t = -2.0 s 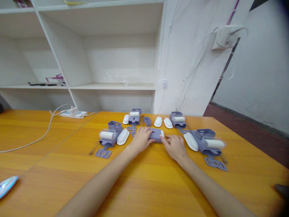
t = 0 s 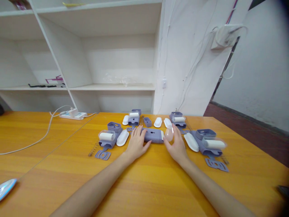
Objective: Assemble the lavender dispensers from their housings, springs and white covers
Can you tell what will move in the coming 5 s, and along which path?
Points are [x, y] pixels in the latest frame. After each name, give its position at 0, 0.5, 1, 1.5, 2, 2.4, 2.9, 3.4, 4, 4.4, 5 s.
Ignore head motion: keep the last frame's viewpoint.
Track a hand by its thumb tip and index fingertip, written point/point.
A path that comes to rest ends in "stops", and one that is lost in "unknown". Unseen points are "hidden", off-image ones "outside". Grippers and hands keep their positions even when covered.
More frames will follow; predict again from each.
clear plastic cap: [169, 134] [168, 137] [164, 137] [165, 138] [167, 137] [167, 137] [168, 138] [167, 139] [164, 139] stops
left hand: [150, 141]/[148, 131] [152, 143]/[148, 132] [152, 144]/[149, 130] [152, 143]/[149, 132] [152, 143]/[150, 132] [152, 143]/[149, 132] [152, 143]/[150, 132] [151, 143]/[151, 132] [152, 147]/[149, 131] [152, 145]/[149, 132] [152, 144]/[150, 131]
right hand: [166, 137]/[173, 124] [166, 141]/[167, 128] [164, 143]/[164, 129] [167, 145]/[164, 130] [168, 145]/[168, 127] [168, 144]/[165, 129] [169, 145]/[165, 129] [168, 145]/[163, 131] [162, 143]/[161, 132] [163, 142]/[164, 130] [162, 145]/[164, 128]

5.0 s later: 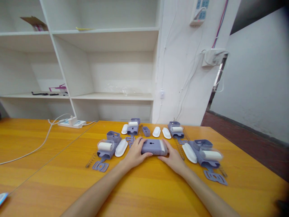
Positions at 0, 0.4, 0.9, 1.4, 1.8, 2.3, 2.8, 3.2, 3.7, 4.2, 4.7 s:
lavender dispenser housing: [152, 146] [155, 140] [154, 140] [153, 140] [151, 140] [155, 149] [152, 152] [152, 152] [153, 151] [153, 152] [154, 155]
clear plastic cap: [164, 147] [166, 140] [165, 139] [163, 139] [161, 139] [163, 139] [152, 138] [151, 138] [152, 138] [151, 138] hidden
white oval cover: [157, 131] [157, 131] [157, 131] [157, 131] [157, 131] [157, 131] [157, 131] [156, 131] [156, 130] [156, 129] [152, 135]
left hand: [151, 155]/[149, 141] [155, 147]/[152, 135] [156, 150]/[151, 135] [155, 149]/[150, 134] [153, 147]/[146, 134] [154, 148]/[152, 143] [150, 141]/[152, 144] [150, 141]/[153, 143] [150, 141]/[152, 142] [150, 142]/[152, 143] [151, 143]/[153, 139]
right hand: [161, 156]/[163, 138] [159, 142]/[167, 133] [159, 140]/[165, 134] [157, 142]/[162, 133] [155, 145]/[158, 135] [162, 140]/[162, 136] [157, 138]/[155, 135] [155, 134]/[154, 129] [156, 134]/[158, 132] [156, 133]/[158, 130] [153, 138]/[155, 133]

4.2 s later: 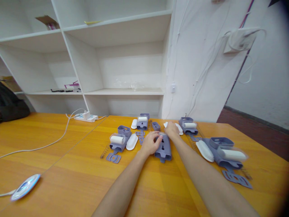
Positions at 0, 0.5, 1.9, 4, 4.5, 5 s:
white oval cover: [167, 125] [164, 130] [166, 142] [167, 138] stops
left hand: [162, 137]/[163, 139] [162, 138]/[165, 134] [162, 139]/[163, 132] [152, 136]/[152, 133] [154, 137]/[156, 132] [153, 137]/[152, 135]
right hand: [167, 129]/[169, 125] [165, 133]/[166, 128] [167, 151]/[168, 132] unknown

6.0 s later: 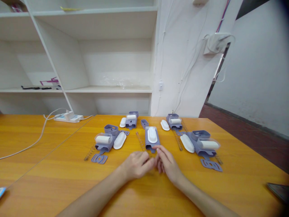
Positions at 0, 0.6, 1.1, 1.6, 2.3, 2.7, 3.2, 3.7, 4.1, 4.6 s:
lavender dispenser housing: [153, 142] [153, 142] [153, 142] [153, 142] [153, 142] [153, 142] [153, 142] [145, 136] [147, 134] [147, 132]
clear plastic cap: [151, 127] [151, 127] [151, 127] [151, 127] [151, 127] [151, 127] [151, 127] [153, 130] [156, 130] [156, 130]
white oval cover: [152, 135] [152, 135] [152, 135] [152, 135] [152, 135] [152, 135] [152, 135] [145, 130] [146, 128] [146, 128]
metal coil spring: [140, 142] [170, 139] [160, 138] [167, 141] [167, 145] [167, 144] [161, 139] [159, 135] [160, 136] [163, 135]
flat lavender slotted plate: hidden hidden [145, 153] [143, 148] [148, 151] [143, 138] [131, 134] [137, 135] [142, 136] [148, 137]
left hand: [152, 164]/[153, 161] [154, 159]/[147, 152] [149, 153]/[144, 149] [148, 148]/[144, 148] [150, 147]/[148, 144] [146, 139]/[144, 134] [137, 132]/[136, 134] [142, 142]/[139, 134] [142, 139]/[144, 133] [149, 139]/[146, 134]
right hand: [157, 150]/[153, 150] [165, 142]/[163, 146] [161, 144]/[157, 147] [160, 145]/[162, 146] [156, 149]/[158, 145] [162, 138]/[163, 136] [157, 139]/[158, 140] [155, 136]/[155, 136] [154, 139]/[154, 135] [154, 139]/[155, 137]

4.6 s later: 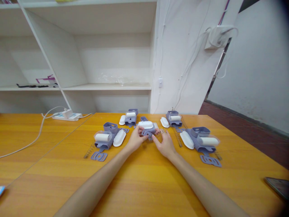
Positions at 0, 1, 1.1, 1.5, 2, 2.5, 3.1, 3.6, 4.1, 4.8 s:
metal coil spring: [163, 131] [161, 134] [162, 134] [160, 128] [164, 131] [164, 132] [164, 133] [165, 133] [164, 136] [163, 137]
left hand: [149, 136]/[146, 131] [148, 132]/[144, 132] [148, 131]/[145, 133] [148, 134]/[147, 131] [151, 131]/[148, 130] [149, 133]/[147, 131] [149, 133]/[150, 129] [149, 134]/[150, 128] [150, 135]/[150, 128] [151, 136]/[151, 128]

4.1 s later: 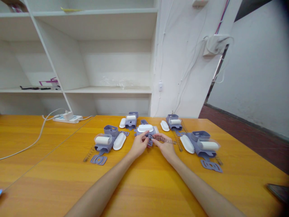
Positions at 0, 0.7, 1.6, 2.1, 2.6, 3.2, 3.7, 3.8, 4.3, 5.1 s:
metal coil spring: [164, 140] [164, 141] [164, 142] [161, 145] [164, 143] [163, 142] [163, 142] [164, 141] stops

